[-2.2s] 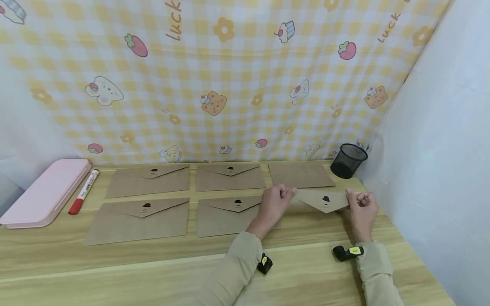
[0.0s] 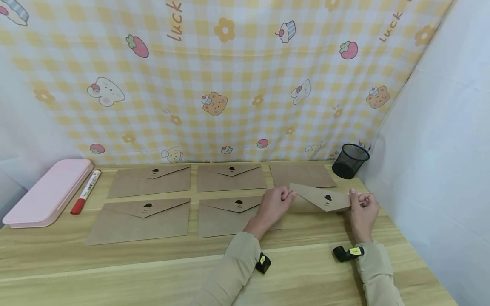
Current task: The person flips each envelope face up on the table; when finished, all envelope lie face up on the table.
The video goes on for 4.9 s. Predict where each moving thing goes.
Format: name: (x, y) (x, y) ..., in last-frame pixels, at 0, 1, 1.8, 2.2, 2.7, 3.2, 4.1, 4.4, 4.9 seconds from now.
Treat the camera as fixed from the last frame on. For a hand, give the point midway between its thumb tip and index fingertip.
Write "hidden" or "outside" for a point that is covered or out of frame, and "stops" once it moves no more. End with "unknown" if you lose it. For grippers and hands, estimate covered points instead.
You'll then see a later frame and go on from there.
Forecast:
brown paper envelope: (322, 201) (318, 201) (318, 202) (317, 207) stops
left hand: (287, 198) (287, 202) (292, 206) (293, 208) (291, 215) (291, 214) (279, 180) (274, 186) (278, 177)
right hand: (356, 196) (350, 197) (348, 200) (346, 202) (341, 203) (339, 202) (324, 182) stops

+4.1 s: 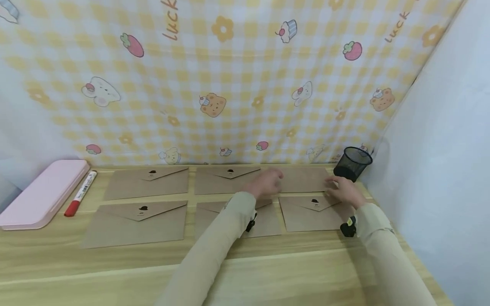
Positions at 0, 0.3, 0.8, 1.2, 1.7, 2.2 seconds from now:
brown paper envelope: (302, 179) (300, 179) (303, 177) (304, 177) (304, 176) (306, 164)
left hand: (278, 183) (273, 189) (278, 180) (275, 172) (272, 175) (271, 162)
right hand: (325, 186) (324, 187) (326, 186) (334, 182) (329, 175) (333, 156)

